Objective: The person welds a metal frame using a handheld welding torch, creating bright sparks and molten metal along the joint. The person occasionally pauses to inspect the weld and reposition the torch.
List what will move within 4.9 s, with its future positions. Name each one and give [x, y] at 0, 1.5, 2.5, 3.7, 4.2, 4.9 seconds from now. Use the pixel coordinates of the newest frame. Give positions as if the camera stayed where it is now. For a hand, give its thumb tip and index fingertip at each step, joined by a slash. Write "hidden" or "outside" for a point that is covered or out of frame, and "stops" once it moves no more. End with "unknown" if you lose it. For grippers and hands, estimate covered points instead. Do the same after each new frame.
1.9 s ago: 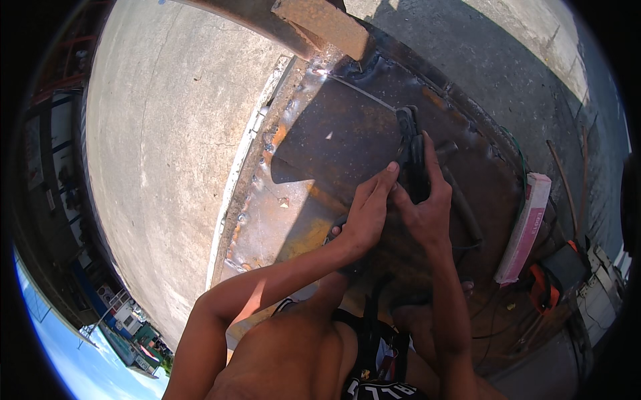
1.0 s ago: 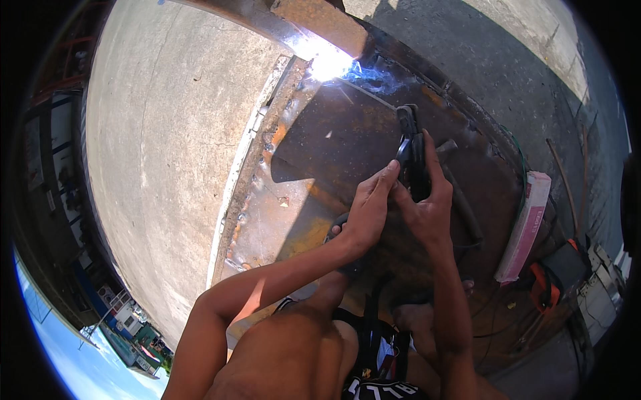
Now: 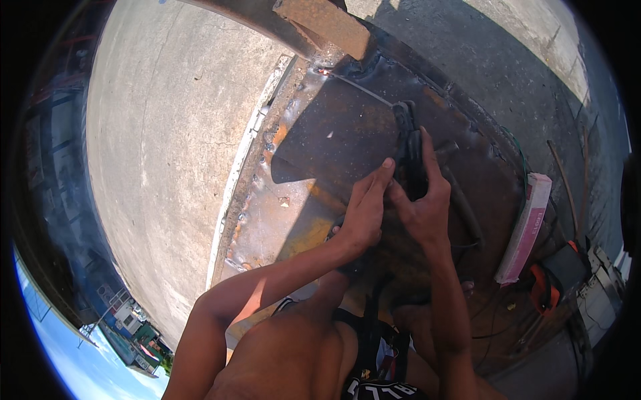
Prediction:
black electrode holder with welding rod: [410, 145] [406, 144] [396, 143] [395, 146] [394, 142] [401, 142]
left hand: [386, 157]/[400, 185] [380, 159]/[399, 172] [366, 164]/[388, 169] [364, 167]/[387, 173] [362, 164]/[384, 170] [371, 161]/[398, 164]
right hand: [385, 179]/[424, 127] [381, 179]/[421, 125] [374, 184]/[410, 124] [375, 185]/[410, 127] [375, 182]/[410, 123] [373, 183]/[417, 124]

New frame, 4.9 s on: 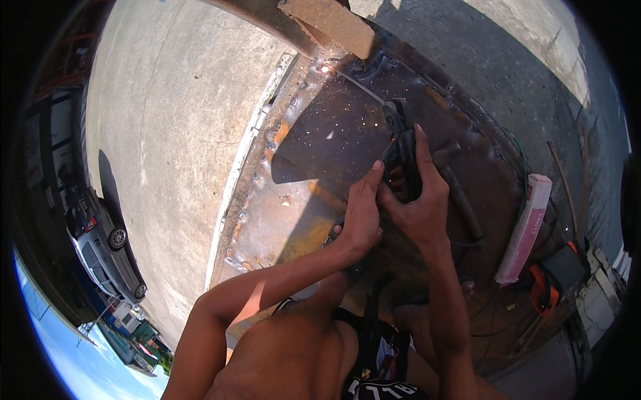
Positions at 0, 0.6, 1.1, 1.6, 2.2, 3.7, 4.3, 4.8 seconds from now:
black electrode holder with welding rod: [403, 142] [398, 142] [413, 146] [424, 153] [425, 152] [430, 153] [424, 151] [423, 151]
left hand: [373, 160]/[399, 164] [364, 164]/[385, 169] [385, 163]/[403, 174] [397, 168]/[411, 187] [399, 167]/[409, 195] [403, 169]/[410, 198] [399, 165]/[416, 185] [399, 166]/[418, 182]
right hand: [375, 182]/[419, 124] [373, 181]/[414, 121] [385, 181]/[428, 127] [395, 187]/[439, 134] [396, 189]/[438, 134] [401, 188]/[445, 134] [398, 186]/[435, 134] [397, 186]/[437, 133]

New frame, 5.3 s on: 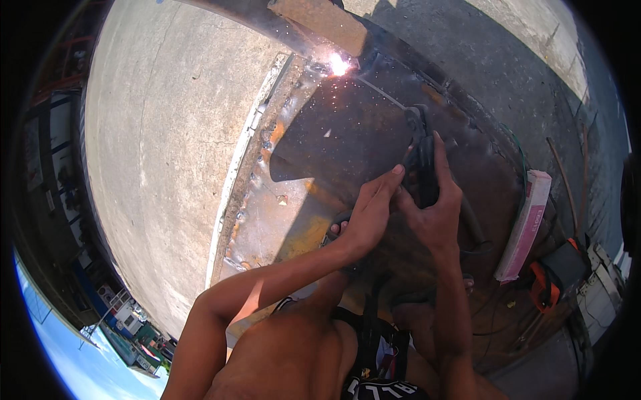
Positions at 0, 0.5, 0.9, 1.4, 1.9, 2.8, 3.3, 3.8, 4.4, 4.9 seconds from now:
black electrode holder with welding rod: [422, 149] [421, 148] [419, 148] [418, 148] [424, 148] [416, 146] [416, 146] [420, 145] [409, 143] [409, 144]
left hand: [397, 165]/[416, 182] [395, 163]/[413, 186] [394, 161]/[414, 178] [393, 163]/[415, 179] [397, 166]/[410, 190] [387, 161]/[412, 171] [389, 161]/[413, 173] [390, 164]/[407, 182] [382, 160]/[402, 174] [380, 160]/[400, 168]
right hand: [396, 187]/[434, 133] [394, 185]/[432, 133] [393, 183]/[430, 130] [395, 183]/[431, 130] [394, 184]/[439, 128] [390, 185]/[430, 129] [389, 184]/[431, 128] [389, 184]/[436, 127] [381, 178]/[424, 125] [382, 178]/[423, 126]

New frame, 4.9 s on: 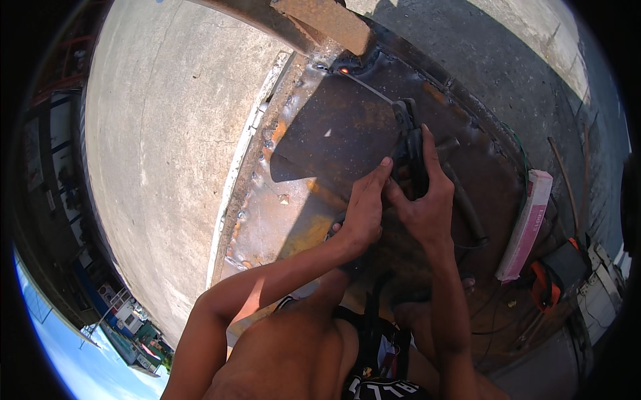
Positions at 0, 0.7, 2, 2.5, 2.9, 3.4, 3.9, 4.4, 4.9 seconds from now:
black electrode holder with welding rod: [411, 143] [410, 142] [408, 141] [406, 140] [406, 140] [405, 140] [407, 140] [402, 137] [397, 135]
left hand: [382, 159]/[402, 167] [380, 157]/[403, 161] [379, 158]/[398, 162] [377, 155]/[397, 159] [377, 154]/[397, 159] [377, 154]/[397, 158] [378, 155]/[398, 160] [367, 157]/[386, 158] [366, 153]/[388, 156]
right hand: [384, 178]/[425, 125] [382, 178]/[422, 125] [381, 176]/[422, 123] [380, 175]/[420, 121] [379, 175]/[419, 120] [378, 174]/[418, 121] [379, 176]/[420, 120] [374, 174]/[415, 119] [372, 171]/[411, 116]

